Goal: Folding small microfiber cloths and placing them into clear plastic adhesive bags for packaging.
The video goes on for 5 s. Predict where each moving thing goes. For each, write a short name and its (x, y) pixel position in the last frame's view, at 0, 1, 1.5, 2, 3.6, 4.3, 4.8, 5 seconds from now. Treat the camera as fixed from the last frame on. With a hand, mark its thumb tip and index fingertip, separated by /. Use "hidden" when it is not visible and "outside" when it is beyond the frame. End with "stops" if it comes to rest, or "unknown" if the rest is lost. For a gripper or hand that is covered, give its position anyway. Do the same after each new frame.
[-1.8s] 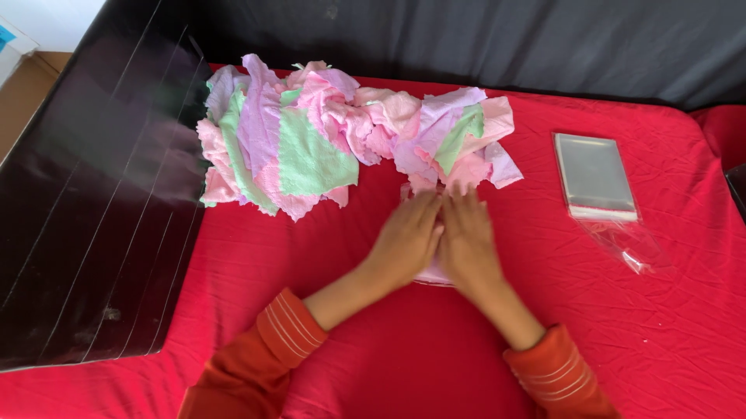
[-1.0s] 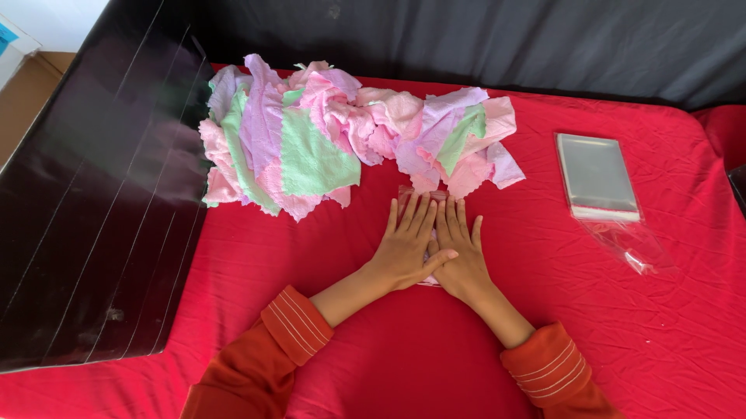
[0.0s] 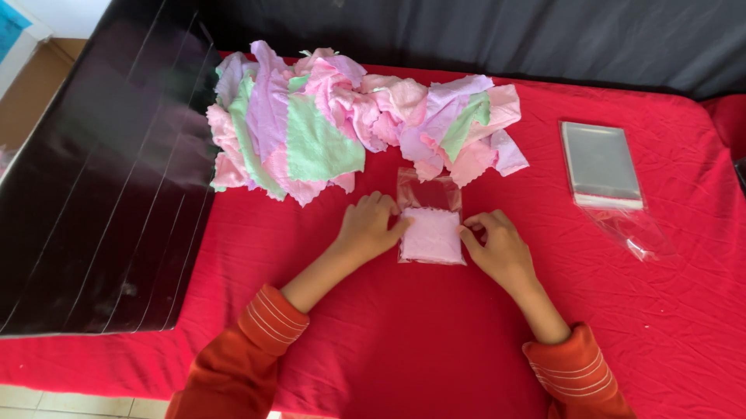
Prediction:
folded pink cloth in clear plastic bag: (430, 229) (423, 235) hidden hidden outside stops
green and pink two-sided cloth: (319, 143) (319, 143) (319, 143) (319, 143) (319, 143) (319, 143) (340, 109) (415, 159)
left hand: (406, 225)/(391, 218) (405, 241)/(405, 214) unknown
right hand: (462, 232)/(466, 229) (456, 241)/(459, 229) (453, 238)/(442, 221) (433, 247)/(424, 237) (433, 235)/(421, 230) (434, 228)/(421, 226) (433, 226)/(421, 216) (412, 230)/(419, 178)

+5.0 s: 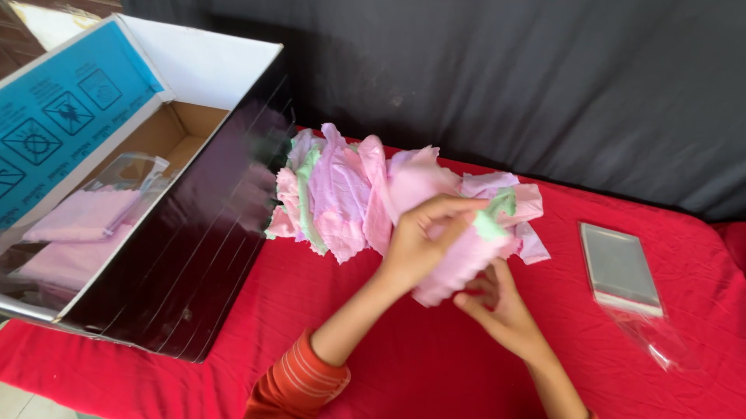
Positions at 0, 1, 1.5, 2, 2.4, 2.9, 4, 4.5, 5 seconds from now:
green and pink two-sided cloth: (464, 239) (568, 343) (556, 277) (442, 299) (440, 340) (448, 343) stops
left hand: (468, 222)/(483, 206) (488, 286)/(496, 281) (439, 231)/(444, 228) (365, 315)/(372, 313) (368, 367)/(365, 366) (455, 353)/(443, 295) (409, 327)/(387, 273) (428, 402)/(416, 331) (390, 363)/(374, 304)
right hand: (458, 302)/(469, 256) (626, 327)/(640, 313) (677, 269)/(692, 263) (532, 357)/(525, 347) (540, 413)/(528, 397) (431, 334)/(443, 293) (485, 338)/(516, 304) (453, 391)/(471, 342) (519, 387)/(549, 350)

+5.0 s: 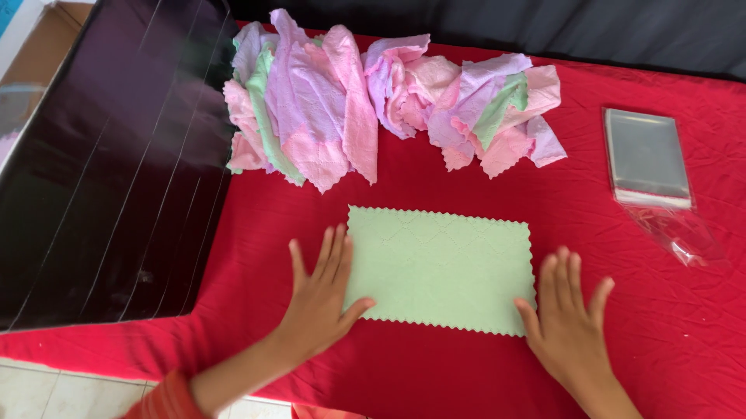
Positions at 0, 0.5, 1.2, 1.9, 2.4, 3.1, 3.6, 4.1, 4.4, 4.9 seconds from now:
left hand: (378, 298)/(351, 238) (435, 277)/(422, 222) (435, 333)/(432, 268) (426, 350)/(418, 280) (449, 269)/(442, 220) (389, 245)/(374, 201) (375, 235)/(352, 196) (349, 205)/(345, 196) (344, 208)/(342, 201) (379, 191)/(386, 206)
right hand: (518, 302)/(550, 260) (464, 263)/(473, 226) (451, 311)/(465, 262) (460, 333)/(470, 282) (442, 253)/(452, 215) (511, 246)/(527, 214) (515, 240)/(538, 217) (361, 327)/(337, 311) (348, 316)/(336, 312) (413, 312)/(400, 306)

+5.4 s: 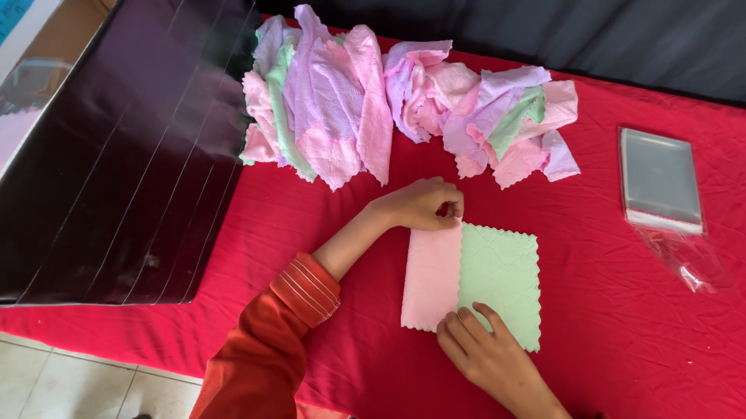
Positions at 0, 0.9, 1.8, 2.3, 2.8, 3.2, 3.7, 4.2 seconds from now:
left hand: (451, 222)/(452, 220) (448, 221)/(453, 209) (394, 238)/(427, 218) (424, 263)/(421, 220) (428, 324)/(419, 268) (435, 370)/(426, 302) (454, 300)/(447, 253) (464, 290)/(449, 228)
right hand: (460, 335)/(445, 322) (446, 341)/(438, 320) (380, 355)/(390, 289) (438, 256)/(429, 224) (417, 253)/(416, 210) (410, 258)/(393, 218) (479, 203)/(467, 182) (522, 232)/(521, 230)

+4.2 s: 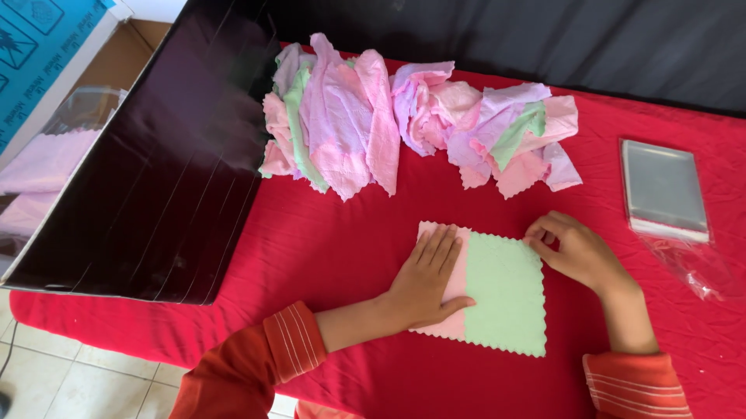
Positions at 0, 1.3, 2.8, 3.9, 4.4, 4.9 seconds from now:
green and pink two-sided cloth: (480, 289) (479, 278) (436, 282) (445, 283) stops
left hand: (473, 299)/(458, 239) (541, 335)/(534, 344) (408, 336)/(408, 331) (432, 268)/(438, 231) (432, 270)/(440, 228) (465, 387)/(475, 328)
right hand: (530, 244)/(529, 242) (536, 245)/(532, 243) (411, 230)/(414, 228) (438, 296)/(455, 251) (442, 366)/(459, 311) (456, 297)/(444, 254)

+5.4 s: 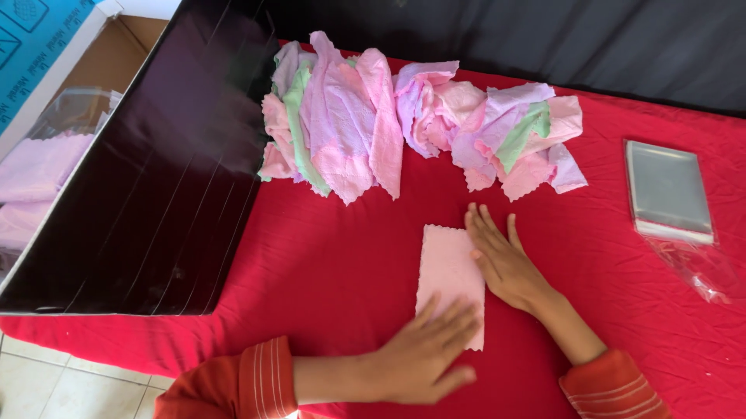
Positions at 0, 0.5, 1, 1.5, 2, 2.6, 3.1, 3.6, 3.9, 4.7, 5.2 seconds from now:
green and pink two-sided cloth: (450, 284) (450, 284) (450, 284) (450, 284) (452, 286) (453, 283) (460, 295) (453, 305) (455, 295) (453, 286) (452, 285)
left hand: (464, 367)/(479, 318) (442, 281)/(439, 232) (442, 336)/(454, 285) (412, 314)/(428, 272) (411, 298)/(424, 293) (413, 311)/(436, 288) (433, 325)/(455, 302) (425, 331)/(433, 320) (432, 296)/(418, 302) (427, 265)/(421, 280) (425, 263)/(416, 283)
right hand: (473, 254)/(469, 215) (462, 291)/(478, 245) (454, 336)/(468, 287) (494, 338)/(482, 303) (496, 328)/(476, 305) (487, 318)/(463, 296) (488, 345)/(470, 314) (480, 354)/(466, 331) (484, 305)/(473, 300) (483, 279)/(482, 283) (488, 269)/(492, 248)

